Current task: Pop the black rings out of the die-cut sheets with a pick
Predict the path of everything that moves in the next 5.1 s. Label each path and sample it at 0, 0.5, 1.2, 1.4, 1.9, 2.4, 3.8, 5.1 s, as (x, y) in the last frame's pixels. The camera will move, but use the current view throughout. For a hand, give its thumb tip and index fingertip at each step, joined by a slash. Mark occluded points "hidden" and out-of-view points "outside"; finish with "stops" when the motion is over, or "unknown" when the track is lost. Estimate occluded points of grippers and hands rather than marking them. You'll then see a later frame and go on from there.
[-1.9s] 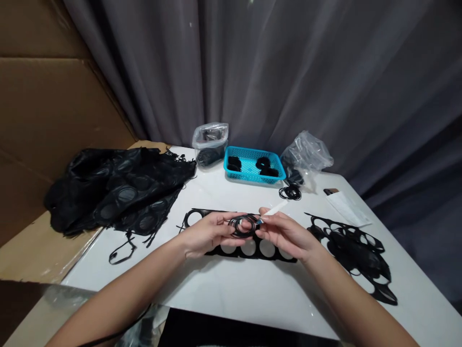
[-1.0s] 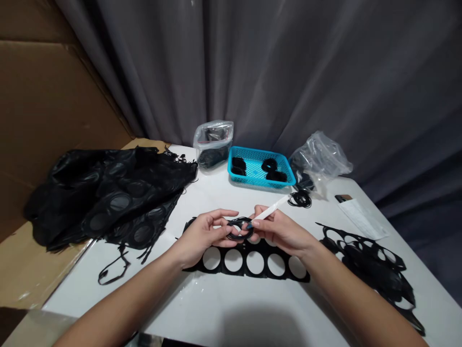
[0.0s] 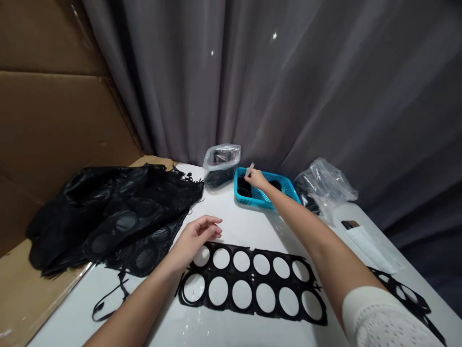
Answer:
white pen-shaped pick: (250, 171) (267, 183) (220, 297) (220, 297) (233, 251) (251, 287) (272, 250) outside
black die-cut sheet with twelve holes: (253, 279) (253, 279) (253, 279) (253, 279) (256, 284) (257, 288) (258, 283) (257, 275)
small bunch of thin black rings: hidden hidden hidden hidden (221, 248) (225, 300) (247, 250) (247, 299)
left hand: (220, 226)/(221, 223) (195, 247)/(200, 244) (191, 343)/(198, 315) (191, 342)/(199, 315) (189, 339)/(199, 318) outside/(214, 325) (207, 343)/(219, 319) (234, 339)/(246, 319)
right hand: (247, 177)/(248, 176) (250, 191)/(251, 193) (202, 307)/(204, 316) (201, 307)/(204, 316) (225, 252)/(221, 253) (230, 296)/(232, 304) (257, 252)/(256, 257) (252, 317)/(243, 316)

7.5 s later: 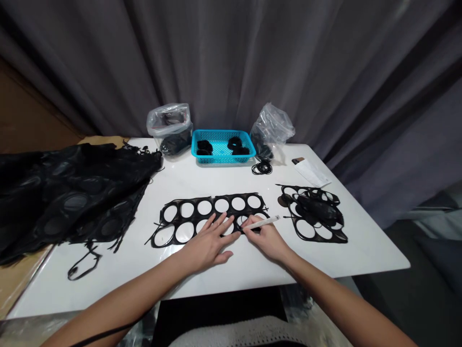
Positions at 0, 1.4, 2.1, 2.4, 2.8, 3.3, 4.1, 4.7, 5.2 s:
white pen-shaped pick: (262, 223) (279, 220) (327, 196) (342, 195) (351, 196) (338, 197) (335, 172) (340, 210) (286, 158)
small bunch of thin black rings: (243, 224) (260, 217) (304, 198) (314, 196) (315, 193) (310, 192) (310, 199) (310, 205) (262, 164)
left hand: (229, 252)/(240, 234) (244, 244)/(257, 227) (244, 247)/(257, 229) (246, 249)/(259, 224) (244, 246)/(256, 225) stops
right hand: (245, 228)/(246, 232) (262, 222)/(262, 225) (311, 195)/(310, 199) (320, 197)/(323, 201) (321, 192)/(319, 192) (318, 192)/(318, 195) (306, 171)/(307, 174) (315, 204)/(316, 209) (269, 157)/(275, 162)

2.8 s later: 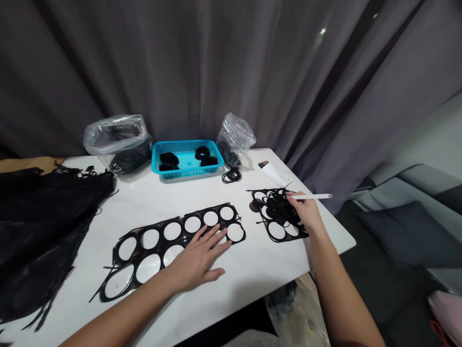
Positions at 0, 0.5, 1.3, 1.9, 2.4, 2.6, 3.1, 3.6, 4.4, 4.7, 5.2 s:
white pen-shaped pick: (310, 197) (301, 199) (295, 177) (304, 212) (252, 168) (249, 183) (243, 210) (235, 224) (226, 215) (227, 216) (220, 238)
small bunch of thin black rings: (282, 199) (278, 198) (279, 205) (279, 211) (231, 177) (229, 178) (229, 178) (229, 178) hidden hidden hidden
small bunch of thin black rings: hidden hidden hidden hidden hidden hidden hidden (226, 214) (210, 223) stops
left hand: (223, 271)/(233, 243) (222, 270)/(233, 243) (221, 269)/(232, 244) (222, 267)/(232, 245) (222, 271)/(232, 245) (224, 270)/(228, 239) (224, 268)/(228, 239) (223, 269)/(228, 239) (210, 262)/(211, 235) stops
right hand: (287, 197)/(285, 196) (285, 197)/(285, 199) (272, 179)/(273, 182) (283, 210)/(285, 214) (237, 169)/(243, 173) (233, 188)/(236, 190) (228, 218)/(229, 220) (233, 213)/(231, 215) (214, 226)/(216, 229) (213, 226)/(216, 229) (215, 227)/(212, 231)

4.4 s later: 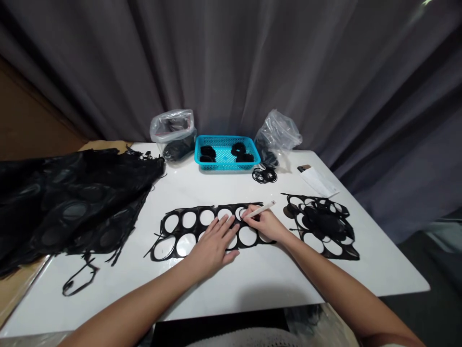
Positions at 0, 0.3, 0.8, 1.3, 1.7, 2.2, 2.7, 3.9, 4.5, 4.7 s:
white pen-shaped pick: (259, 210) (260, 211) (250, 230) (276, 180) (251, 193) (240, 213) (243, 204) (218, 246) (199, 212) (198, 219)
small bunch of thin black rings: (242, 214) (242, 214) (242, 212) (263, 181) (231, 203) (221, 219) (230, 202) (204, 225) (181, 226) (180, 230)
left hand: (237, 250)/(241, 226) (237, 250)/(241, 225) (236, 250)/(240, 225) (231, 255)/(237, 231) (227, 252)/(227, 224) (225, 254)/(226, 229) (224, 255)/(226, 229) (206, 257)/(206, 233) (191, 258)/(185, 236) (189, 259)/(185, 238)
right hand: (245, 218)/(247, 221) (245, 218)/(247, 221) (246, 218)/(243, 222) (269, 179)/(269, 183) (238, 199)/(241, 203) (226, 222)/(228, 225) (239, 201)/(237, 205) (209, 231)/(206, 235) (189, 223)/(194, 225) (185, 232)/(187, 234)

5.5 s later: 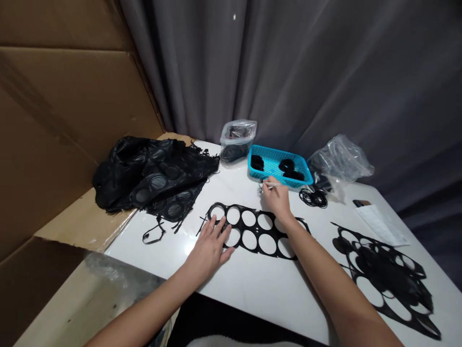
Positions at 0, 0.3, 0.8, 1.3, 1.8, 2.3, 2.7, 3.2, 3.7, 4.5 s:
white pen-shaped pick: (271, 185) (237, 199) (231, 210) (240, 195) (333, 183) (327, 216) (325, 228) (310, 227) (319, 227) (348, 241)
small bunch of thin black rings: (262, 188) (222, 204) (216, 213) (228, 194) (307, 189) (315, 191) stops
left hand: (231, 246)/(231, 226) (224, 244)/(223, 228) (222, 246)/(222, 230) (220, 246)/(222, 230) (221, 239)/(220, 227) (271, 242)/(277, 233) (292, 255)/(298, 237) (290, 256)/(298, 237) (289, 256)/(298, 239) (287, 257)/(300, 250)
right hand: (261, 186)/(260, 191) (226, 205)/(231, 209) (218, 218)/(219, 221) (234, 194)/(232, 198) (309, 184)/(319, 189) (309, 213)/(308, 216) (308, 226)/(308, 232) (305, 224)/(299, 225) (305, 225)/(304, 230) (328, 236)/(325, 239)

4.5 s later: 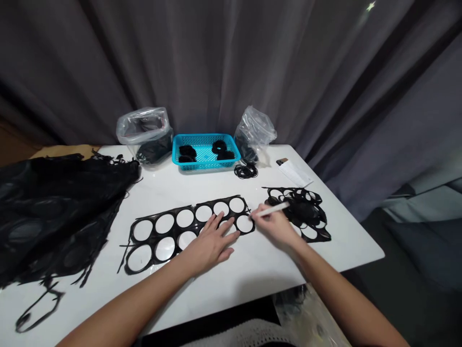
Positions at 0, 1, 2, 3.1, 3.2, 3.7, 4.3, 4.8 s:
white pen-shaped pick: (270, 210) (282, 194) (238, 212) (267, 180) (281, 177) (246, 232) (241, 248) (262, 183)
left hand: (230, 248)/(239, 235) (231, 249)/(241, 235) (222, 245)/(222, 224) (220, 247)/(223, 226) (219, 247)/(223, 227) (217, 263)/(224, 246) (216, 262)/(224, 245) (215, 267)/(223, 246)
right hand: (256, 212)/(256, 216) (275, 195)/(273, 199) (225, 217)/(223, 221) (262, 180)/(261, 183) (268, 179)/(269, 182) (230, 237)/(230, 243) (229, 248)/(225, 251) (249, 186)/(252, 191)

